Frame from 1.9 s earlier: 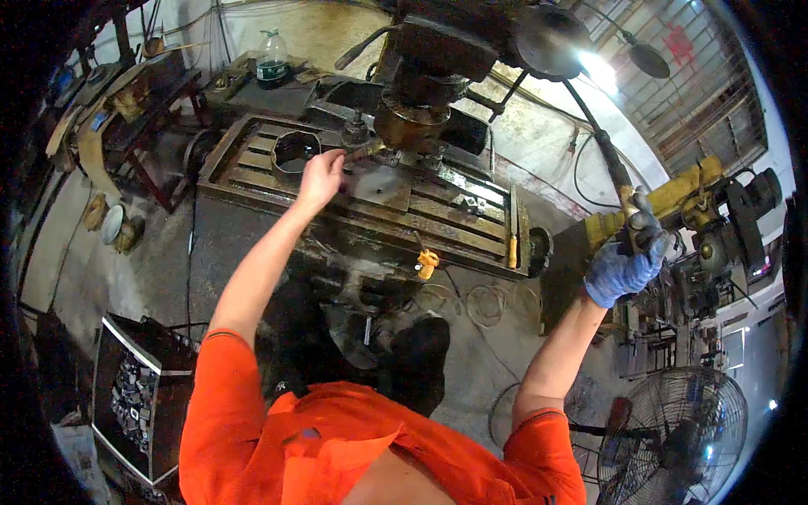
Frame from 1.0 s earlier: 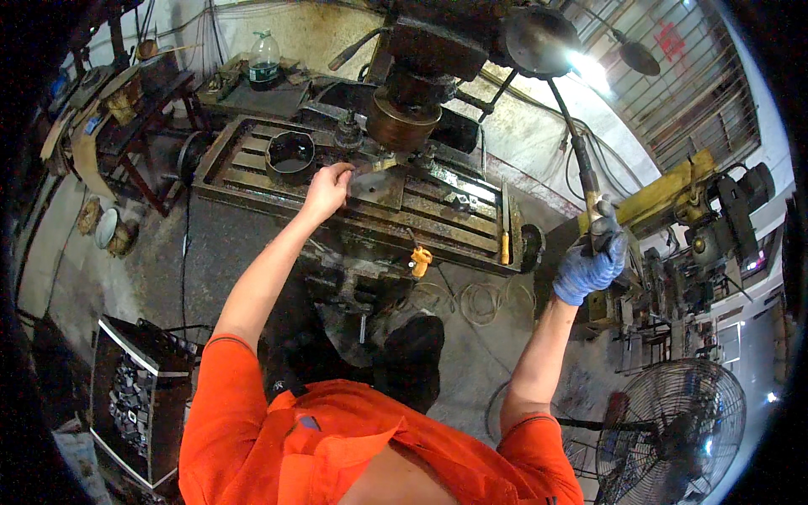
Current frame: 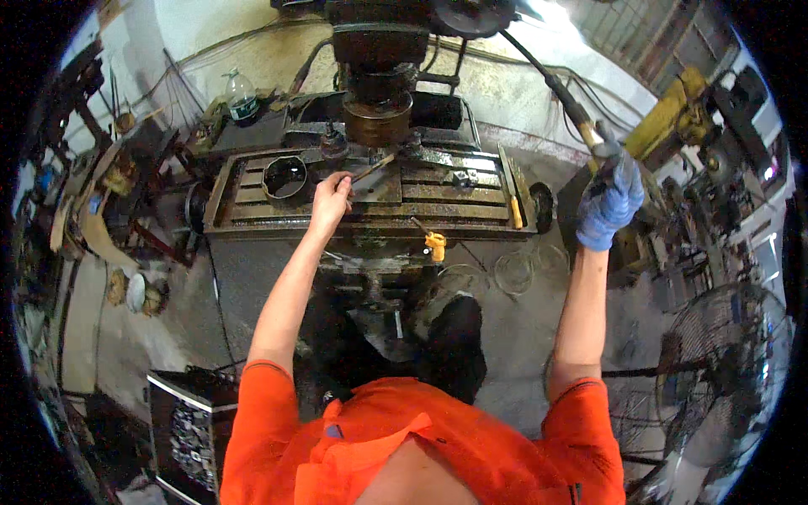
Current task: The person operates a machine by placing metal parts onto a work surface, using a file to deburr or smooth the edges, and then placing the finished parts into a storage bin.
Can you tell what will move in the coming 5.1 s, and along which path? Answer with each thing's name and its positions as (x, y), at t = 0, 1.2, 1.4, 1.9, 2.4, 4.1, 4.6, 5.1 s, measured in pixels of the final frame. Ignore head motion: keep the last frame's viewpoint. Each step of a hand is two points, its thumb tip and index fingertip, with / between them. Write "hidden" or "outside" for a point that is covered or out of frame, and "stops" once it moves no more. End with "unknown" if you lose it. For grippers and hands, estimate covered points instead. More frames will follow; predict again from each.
wooden-handled brush: (369, 170) (325, 155) (276, 167) (276, 180) stops
long machine feed lever: (571, 106) (609, 23) (614, 8) stops
orange air blow gun: (436, 244) (436, 244) (436, 244) (436, 242) (403, 201) (358, 321) (316, 312) (429, 238)
small square metal part: hidden hidden hidden hidden hidden (167, 425) (207, 299) (312, 243)
left hand: (348, 179)/(352, 176) (304, 172)/(304, 168) (268, 181)/(263, 173) (249, 212)/(239, 200) (201, 274)/(196, 266) (169, 422)/(164, 420) (196, 298)/(204, 288) (312, 232)/(318, 232)
right hand: (621, 156)/(609, 144) (680, 65)/(684, 45) (534, 212)/(529, 209) (422, 260)/(429, 256) (409, 225)/(433, 221) (380, 340)/(382, 324) (336, 333)/(350, 310) (437, 262)/(446, 255)

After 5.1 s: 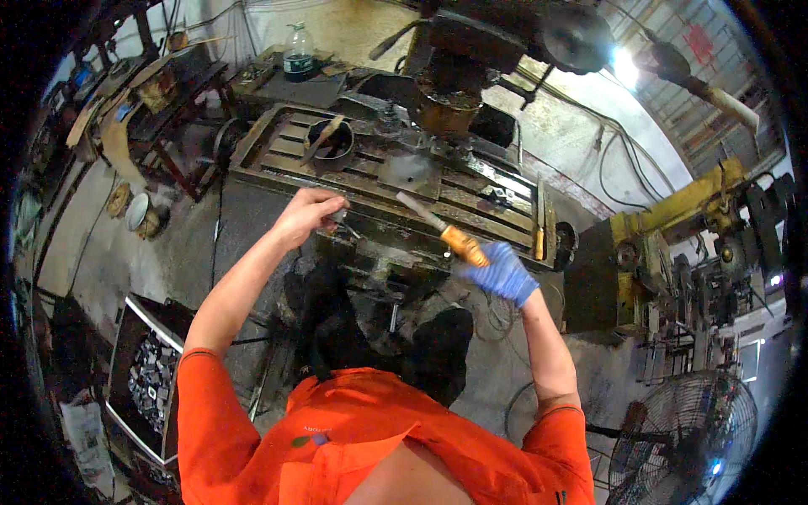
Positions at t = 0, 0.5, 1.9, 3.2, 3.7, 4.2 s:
long machine feed lever: (701, 90) (701, 90) (654, 135) (634, 165) (625, 160) (630, 158)
small square metal part: (338, 212) (421, 145) (418, 147) hidden hidden hidden
left hand: (342, 201)/(347, 203) (405, 165)/(423, 154) (416, 153)/(401, 149) (196, 220)/(195, 210) (143, 336)/(135, 338) (154, 339)/(150, 336)
right hand: (459, 268)/(467, 264) (454, 255)/(460, 250) (709, 214)/(697, 191) (659, 232)/(655, 218) (634, 216)/(640, 214) (654, 228)/(649, 218)

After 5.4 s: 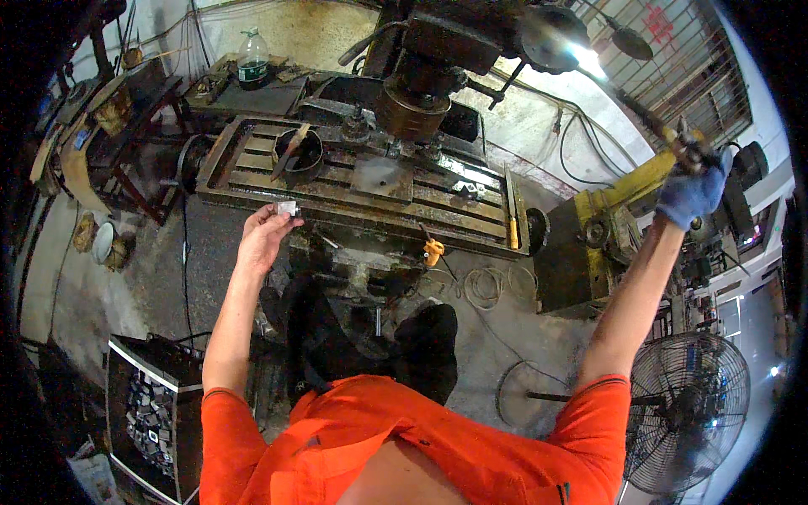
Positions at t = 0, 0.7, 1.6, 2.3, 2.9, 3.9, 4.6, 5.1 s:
wooden-handled brush: (290, 150) (290, 150) (290, 150) (290, 150) (290, 150) (290, 150) (285, 148) (339, 152)
long machine feed lever: (644, 115) (669, 86) (669, 86) (669, 86) (669, 86) (618, 137) (609, 139) (608, 143)
orange air blow gun: (433, 250) (433, 250) (418, 176) (461, 231) (428, 250) stops
small square metal part: (287, 208) (275, 214) (336, 227) (381, 165) (386, 146) stops
left hand: (282, 213)/(283, 206) (269, 212)/(266, 214) (337, 234)/(329, 228) (377, 172)/(377, 163) (387, 160)/(382, 151) (382, 153)/(369, 146) (284, 179)/(279, 148) (321, 163)/(323, 156)
right hand: (716, 154)/(706, 141) (430, 259)/(426, 259) (415, 195)/(428, 199) (452, 246)/(455, 240) (458, 266)/(464, 262) (672, 207)/(650, 187) (650, 199)/(642, 185) (655, 203)/(638, 189)

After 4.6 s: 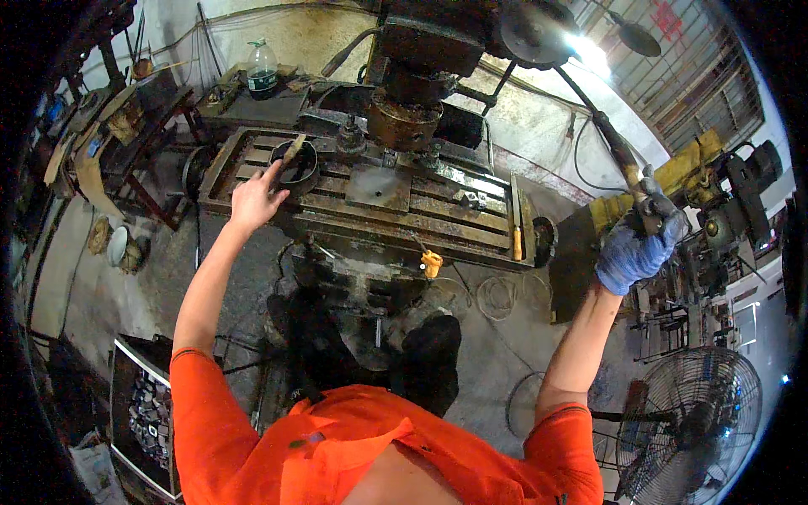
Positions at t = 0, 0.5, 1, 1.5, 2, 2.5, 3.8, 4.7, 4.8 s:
wooden-handled brush: (284, 159) (337, 163) (363, 155) (358, 158) (377, 172) (381, 171) (342, 158) (284, 161) (284, 161)
long machine feed lever: (615, 143) (615, 147) (603, 148) (592, 158) (585, 161) (605, 162) hidden (673, 73) (673, 73)
orange air blow gun: (431, 261) (431, 261) (431, 261) (431, 261) (431, 261) (431, 261) (431, 261) (447, 254) (444, 243)
left hand: (284, 190)/(278, 159) (318, 174)/(322, 167) (359, 160)/(359, 154) (345, 163)/(348, 160) (360, 179)/(363, 176) (363, 184)/(363, 175) (319, 173)/(320, 163) (194, 225)/(190, 205) (184, 245)/(180, 221)
right hand: (659, 209)/(650, 194) (665, 213)/(646, 197) (660, 232)/(636, 212) (640, 237)/(616, 231) (622, 240)/(599, 242) (638, 223)/(631, 204) (734, 123)/(729, 107) (432, 264)/(446, 248) (433, 263)/(449, 248)

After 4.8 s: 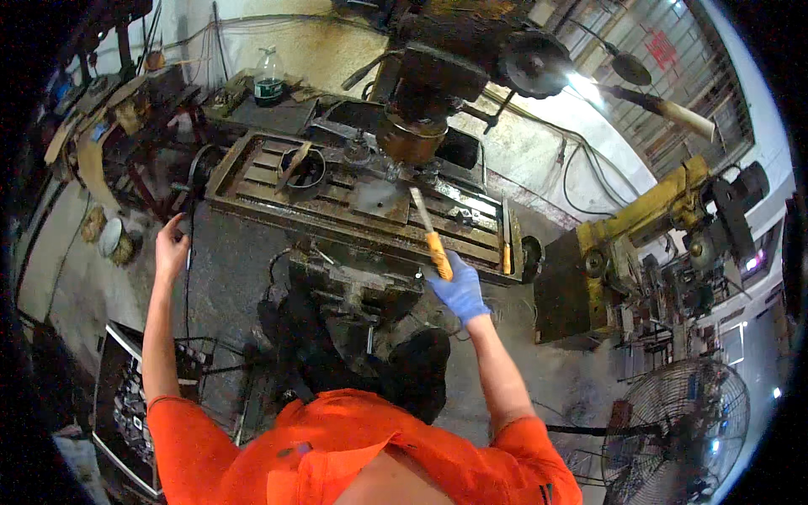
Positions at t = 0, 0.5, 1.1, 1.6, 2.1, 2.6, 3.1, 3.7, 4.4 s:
long machine feed lever: (654, 104) (654, 104) (654, 104) (654, 104) (654, 104) (654, 104) (654, 104) (654, 104) (641, 122)
orange air blow gun: (437, 251) (406, 206) (418, 268) (410, 280) (318, 321) (409, 283) (420, 267) stops
small square metal part: hidden hidden hidden hidden (159, 283) (314, 231) (381, 175) (392, 168) (391, 170)
left hand: (184, 239)/(183, 215) (109, 302)/(103, 292) (130, 374)/(126, 370) (126, 365)/(119, 366) (155, 269)/(165, 262) (324, 232)/(319, 223) (370, 192)/(376, 179) (387, 181)/(386, 173) (385, 178)/(377, 169)
right hand: (426, 269)/(441, 257) (405, 222)/(424, 222) (424, 294)/(431, 289) (411, 304)/(422, 299) (330, 343)/(346, 324) (413, 309)/(421, 300) (418, 277)/(427, 273) (461, 297)/(465, 293) (711, 166)/(697, 145)

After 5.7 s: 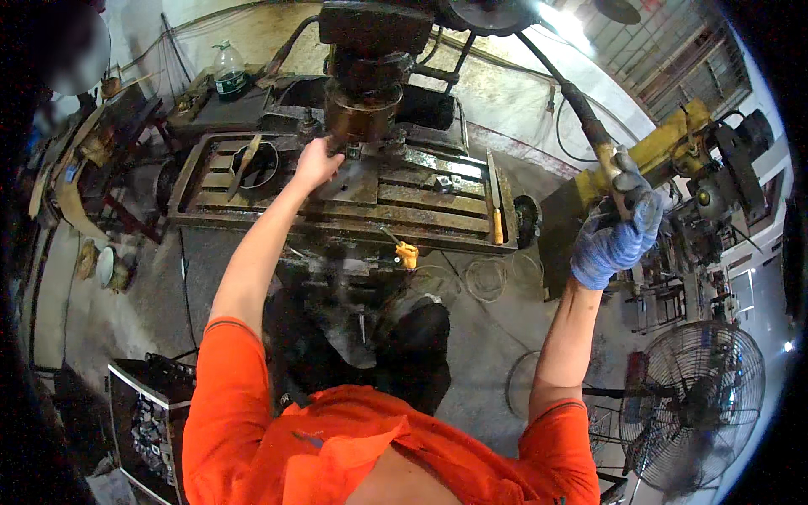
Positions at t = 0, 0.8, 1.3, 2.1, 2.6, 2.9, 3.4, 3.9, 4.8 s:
long machine feed lever: (590, 124) (563, 129) (567, 154) (599, 117) (645, 70) (652, 52) (650, 39) stops
orange air blow gun: (407, 254) (407, 254) (407, 254) (407, 254) (407, 254) (407, 254) (407, 254) (445, 221) (383, 286)
small square metal part: hidden hidden hidden hidden hidden (110, 393) (134, 296) (148, 295) (311, 225)
left hand: (341, 158)/(337, 149) (255, 209)/(262, 193) (186, 241)/(188, 219) (151, 401)/(149, 400) (146, 402)/(144, 397) (110, 392)/(108, 388) (119, 299)/(126, 287) (151, 292)/(149, 285) (310, 225)/(306, 225)
right hand: (643, 193)/(624, 182) (611, 206)/(588, 194) (580, 190)/(588, 174) (628, 174)/(643, 166) (701, 140)/(696, 121) (712, 91)/(720, 78) (424, 259)/(424, 259) (423, 243)/(435, 228) (388, 308)/(415, 303)

